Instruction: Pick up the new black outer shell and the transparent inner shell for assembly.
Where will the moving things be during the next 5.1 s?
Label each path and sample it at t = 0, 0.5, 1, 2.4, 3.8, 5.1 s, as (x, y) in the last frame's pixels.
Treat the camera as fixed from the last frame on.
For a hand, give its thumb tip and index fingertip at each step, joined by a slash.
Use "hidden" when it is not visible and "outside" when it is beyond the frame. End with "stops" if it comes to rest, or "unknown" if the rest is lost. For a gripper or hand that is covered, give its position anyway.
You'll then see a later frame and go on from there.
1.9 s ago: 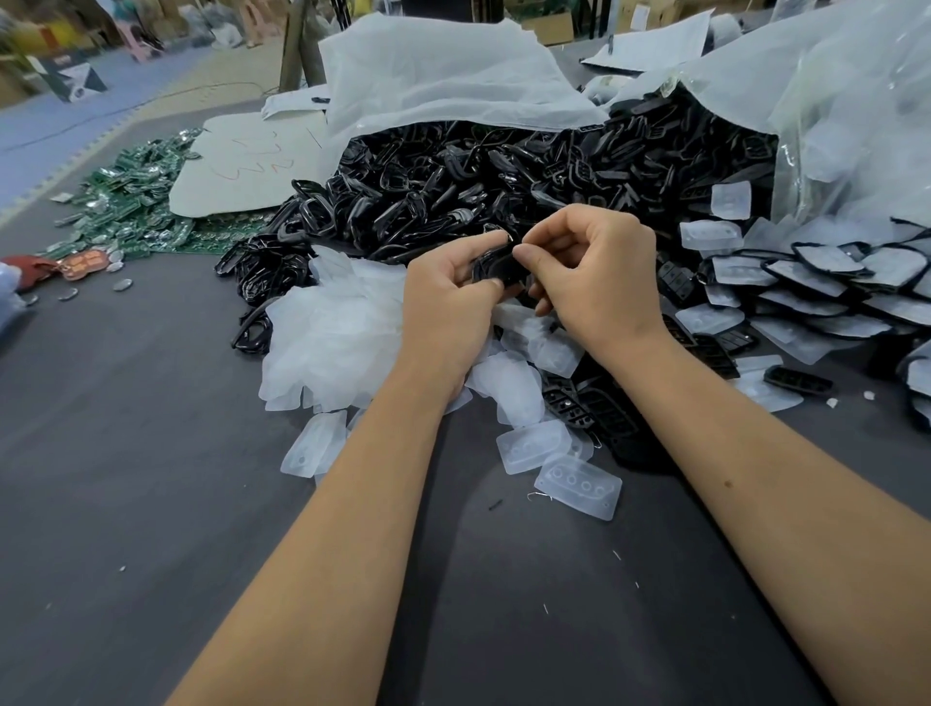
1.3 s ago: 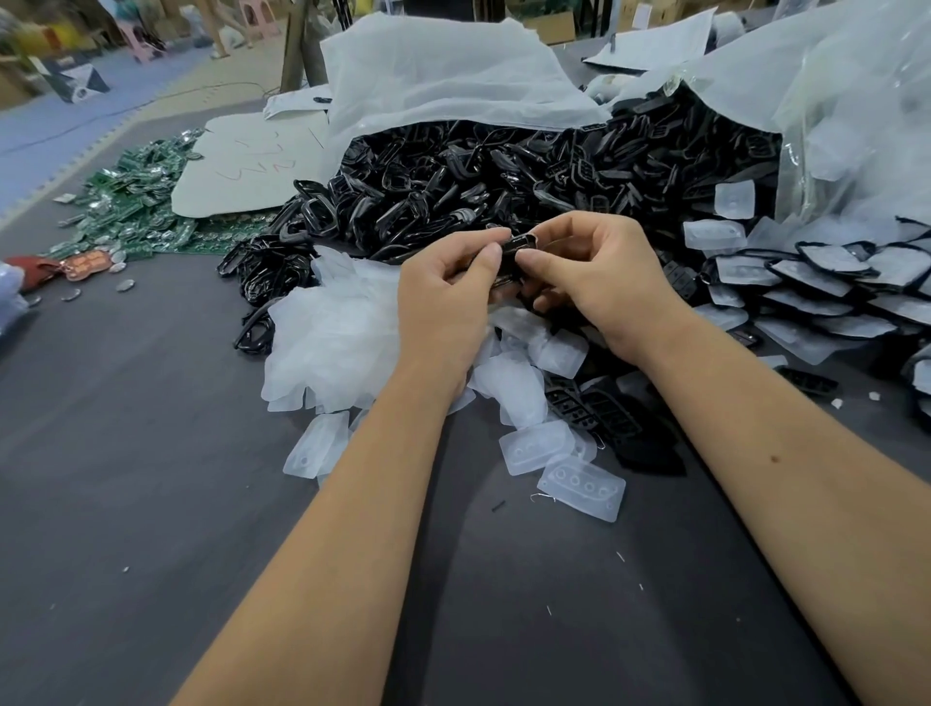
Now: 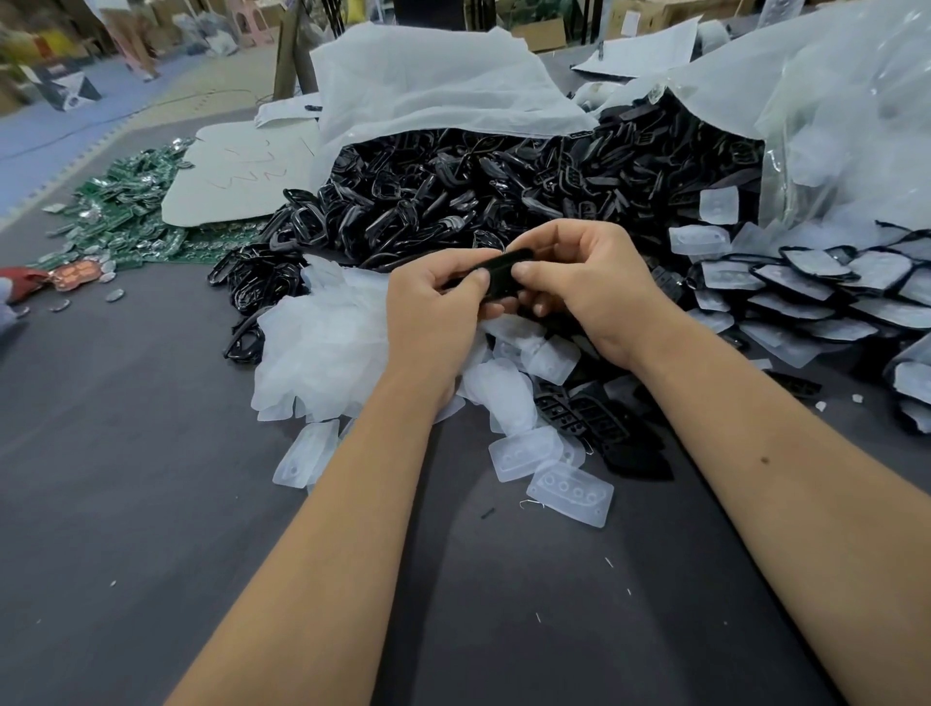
black key fob outer shell: (498, 272) (505, 269) (502, 273) (484, 258) (492, 274) (497, 273)
transparent inner shell: (551, 361) (551, 361) (551, 361) (546, 355) (517, 270) (503, 271)
left hand: (480, 280)/(504, 257) (482, 272)/(488, 263) (496, 280)/(490, 257) (480, 268)/(471, 254) (467, 263)/(496, 256) (490, 279)/(496, 258)
right hand: (519, 274)/(512, 261) (508, 270)/(512, 261) (511, 274)/(517, 263) (539, 351)/(534, 325) (516, 247)/(540, 239) (510, 245)/(531, 245)

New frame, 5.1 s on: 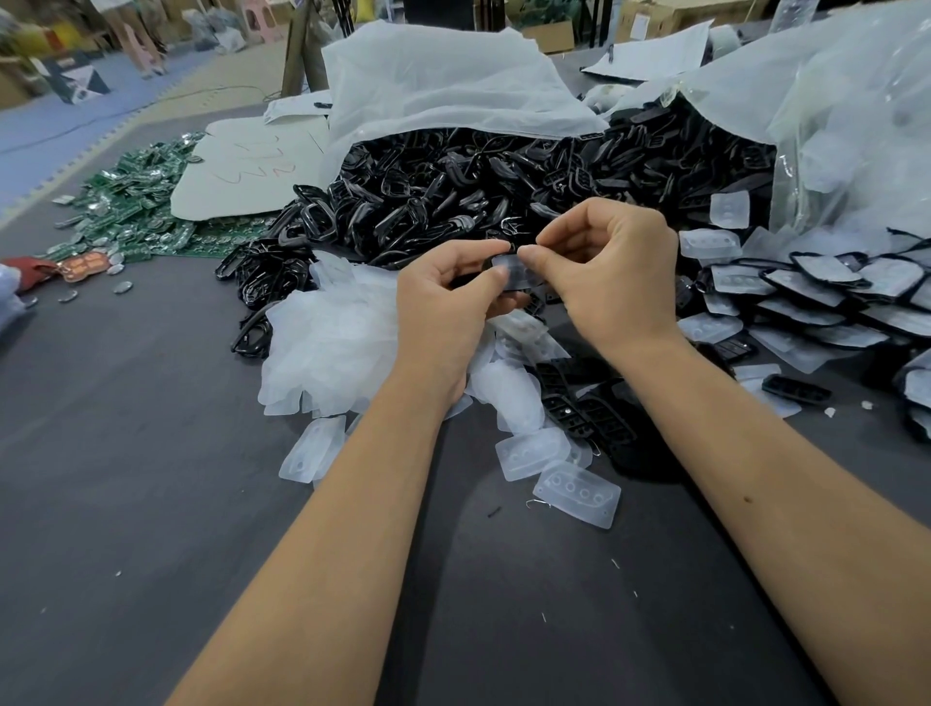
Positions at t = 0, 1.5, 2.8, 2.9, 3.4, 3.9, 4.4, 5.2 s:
black key fob outer shell: (506, 272) (509, 271) (507, 271) (506, 270) (506, 271) (504, 273) (502, 275) (503, 236)
left hand: (499, 278)/(505, 257) (498, 277)/(503, 259) (492, 274)/(497, 257) (489, 274)/(497, 257) (496, 274)/(496, 257) (483, 276)/(494, 260) (481, 278)/(492, 261) (483, 252)/(495, 243)
right hand: (520, 245)/(542, 245) (526, 265)/(523, 258) (531, 256)/(523, 259) (527, 256)/(523, 261) (523, 258)/(524, 267) (532, 256)/(521, 265) (533, 260)/(521, 247) (512, 250)/(509, 244)

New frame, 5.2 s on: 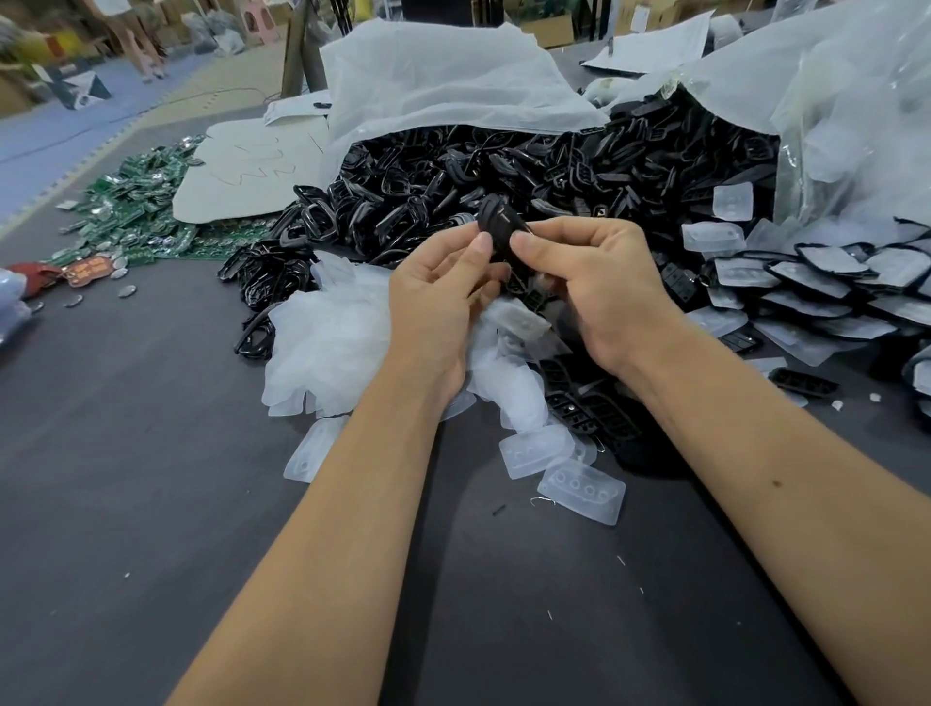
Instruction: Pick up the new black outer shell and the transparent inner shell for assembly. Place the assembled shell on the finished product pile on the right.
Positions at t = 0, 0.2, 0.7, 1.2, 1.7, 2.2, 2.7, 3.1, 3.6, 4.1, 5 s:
black key fob outer shell: (503, 233) (505, 249) (506, 247) (513, 249) (513, 260) (504, 273) (515, 267) (522, 269) (528, 281) (561, 249) hidden
transparent inner shell: hidden hidden hidden hidden hidden hidden (522, 260) (523, 269) (528, 279) (561, 246) hidden
left hand: (484, 250)/(495, 240) (481, 252)/(498, 251) (490, 254)/(502, 258) (494, 259)/(504, 261) (494, 274)/(501, 251) (488, 288)/(505, 271) (500, 283)/(507, 272) (504, 270)/(500, 264) (509, 285)/(506, 275) (546, 251)/(545, 241) (706, 226)/(700, 239)
right hand: (513, 247)/(509, 241) (522, 252)/(507, 252) (525, 257)/(519, 240) (532, 260)/(527, 244) (532, 272)/(522, 240) (555, 276)/(509, 261) (530, 240)/(536, 255) (528, 258)/(535, 248) (520, 272)/(549, 265) (566, 255)/(597, 240) (783, 190)/(778, 194)

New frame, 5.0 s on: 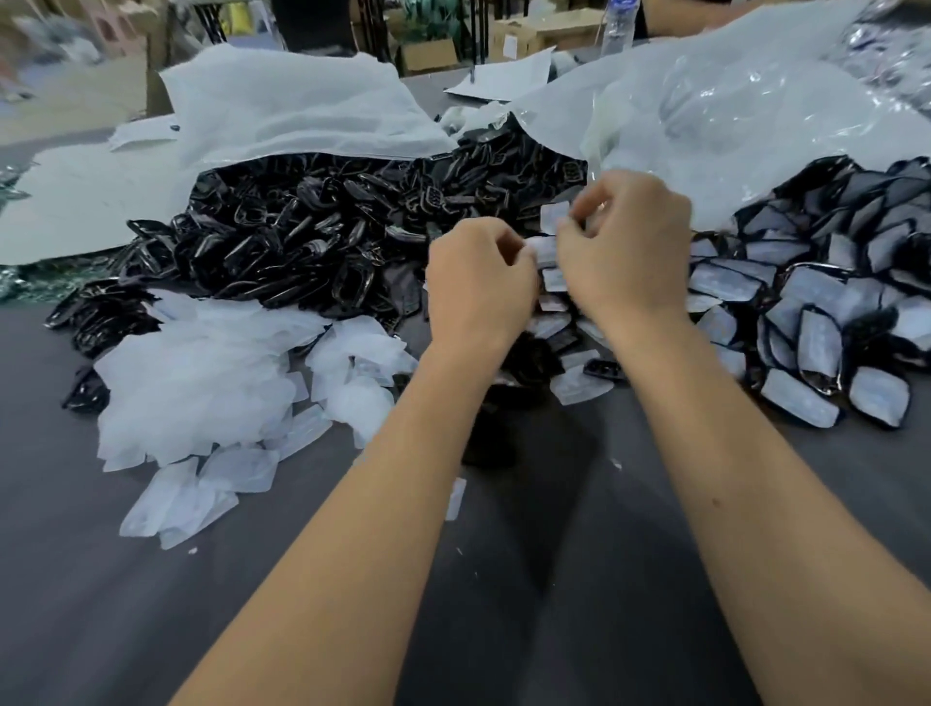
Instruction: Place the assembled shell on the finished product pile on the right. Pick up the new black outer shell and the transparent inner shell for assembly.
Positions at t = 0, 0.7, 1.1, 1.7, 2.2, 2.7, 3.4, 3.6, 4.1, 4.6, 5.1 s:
black key fob outer shell: hidden hidden (365, 272) (327, 269) (328, 279) (336, 281) (345, 292) (345, 296) (356, 294) stops
black button insert: hidden hidden hidden (401, 310) (383, 263) (369, 273) (352, 289) (346, 294) (354, 294) stops
left hand: (523, 243)/(522, 254) (306, 323)/(331, 298) (360, 285)/(355, 267) (312, 291)/(325, 278) (307, 290)/(315, 282) (319, 291)/(325, 285) (315, 289)/(330, 291) (308, 289)/(333, 296) (318, 285)/(343, 279) (313, 285)/(338, 280) (337, 299)/(337, 286)
right hand: (574, 211)/(572, 214) (395, 302)/(372, 301) (359, 265)/(363, 261) (375, 328)/(383, 307) (397, 239)/(405, 250) (378, 273)/(376, 250) (364, 278)/(378, 273) (362, 282)/(375, 277) (365, 283)/(390, 270) (366, 300)/(373, 291) (367, 293)/(375, 286)

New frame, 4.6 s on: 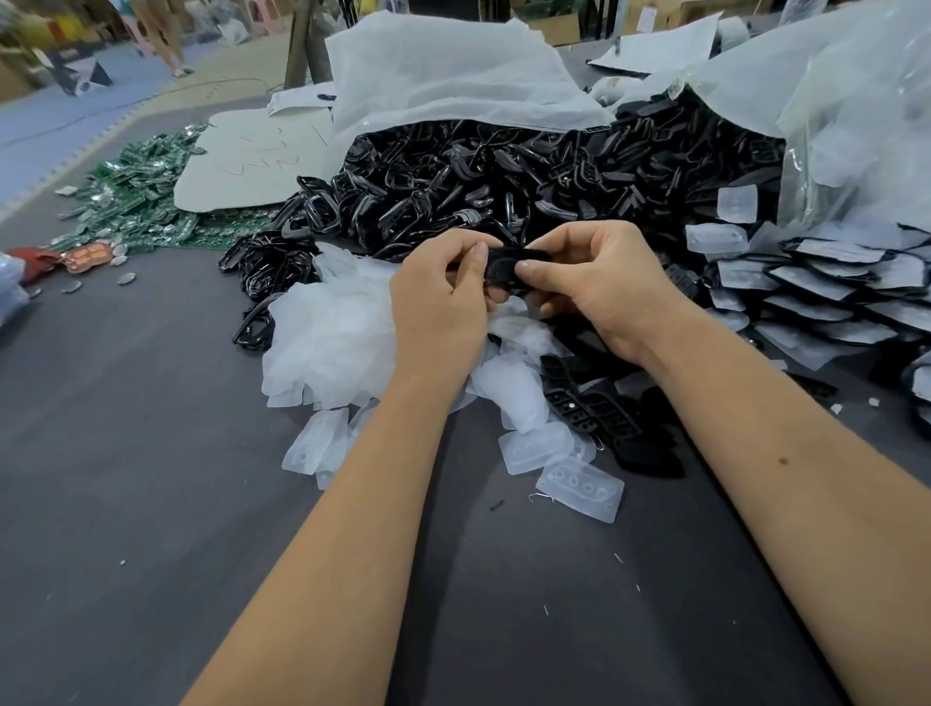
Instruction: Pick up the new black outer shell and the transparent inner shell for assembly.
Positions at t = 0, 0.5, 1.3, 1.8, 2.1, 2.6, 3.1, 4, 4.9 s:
black key fob outer shell: (509, 268) (505, 269) (495, 267) (483, 260) (478, 257) (460, 247) (468, 249) (481, 259) (484, 261)
black button insert: (508, 268) (506, 269) (498, 266) (489, 259) (482, 257) (463, 248) (473, 249) (484, 259) (487, 261)
transparent inner shell: hidden hidden hidden (509, 312) (528, 258) (526, 250) (571, 260) (572, 232) (528, 312)
transparent inner shell: hidden hidden hidden hidden (532, 264) (535, 263) (550, 273) (550, 273) hidden
left hand: (469, 253)/(493, 251) (489, 270)/(492, 257) (497, 267)/(491, 252) (480, 253)/(473, 243) (477, 253)/(468, 246) (459, 244)/(450, 237) (463, 244)/(454, 238) (481, 252)/(471, 247) (480, 251)/(469, 246)
right hand: (518, 274)/(526, 266) (520, 267)/(529, 261) (515, 264)/(533, 252) (502, 313)/(528, 307) (531, 244)/(541, 255) (540, 230)/(551, 239) (572, 240)/(585, 251) (557, 233)/(564, 242) (505, 327)/(511, 278)

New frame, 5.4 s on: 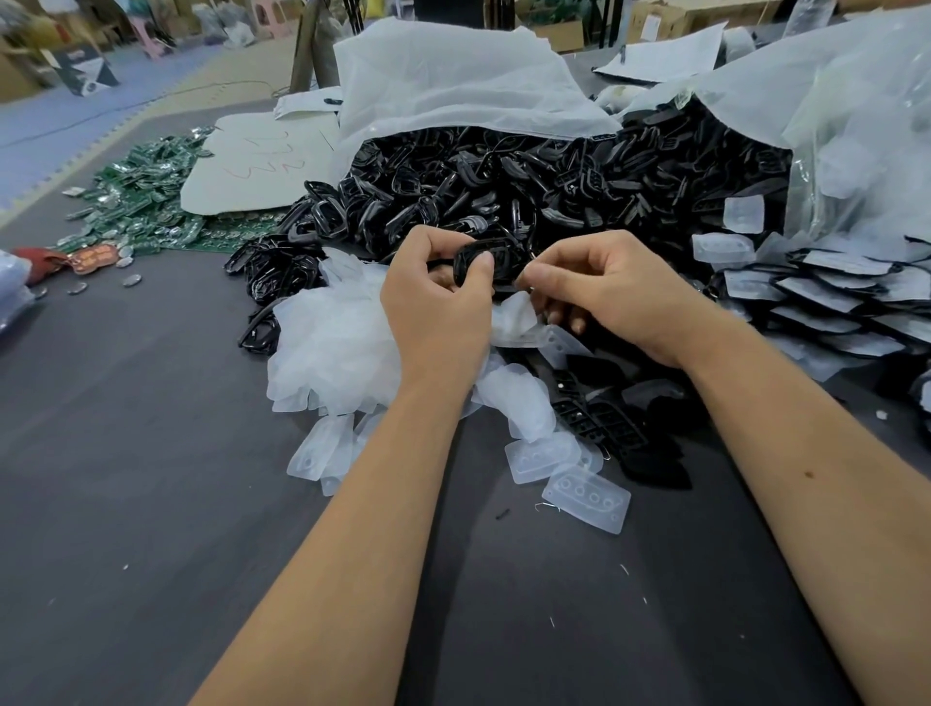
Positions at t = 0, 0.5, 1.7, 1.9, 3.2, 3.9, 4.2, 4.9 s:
black key fob outer shell: (489, 262) (474, 255) (509, 253) stops
transparent inner shell: (537, 298) (538, 277) (518, 260) stops
left hand: (482, 257)/(471, 252) (468, 252)/(456, 249) (500, 259)/(498, 257) (494, 262)/(502, 255) (500, 268)/(508, 266) (491, 266)/(503, 262) (491, 266)/(502, 261) (506, 260)/(507, 254)
right hand: (527, 271)/(525, 293) (535, 283)/(520, 283) (523, 250)/(542, 256) (524, 248)/(546, 256) (527, 240)/(548, 250) (534, 245)/(529, 250) (532, 250)/(531, 251) (528, 256)/(523, 254)

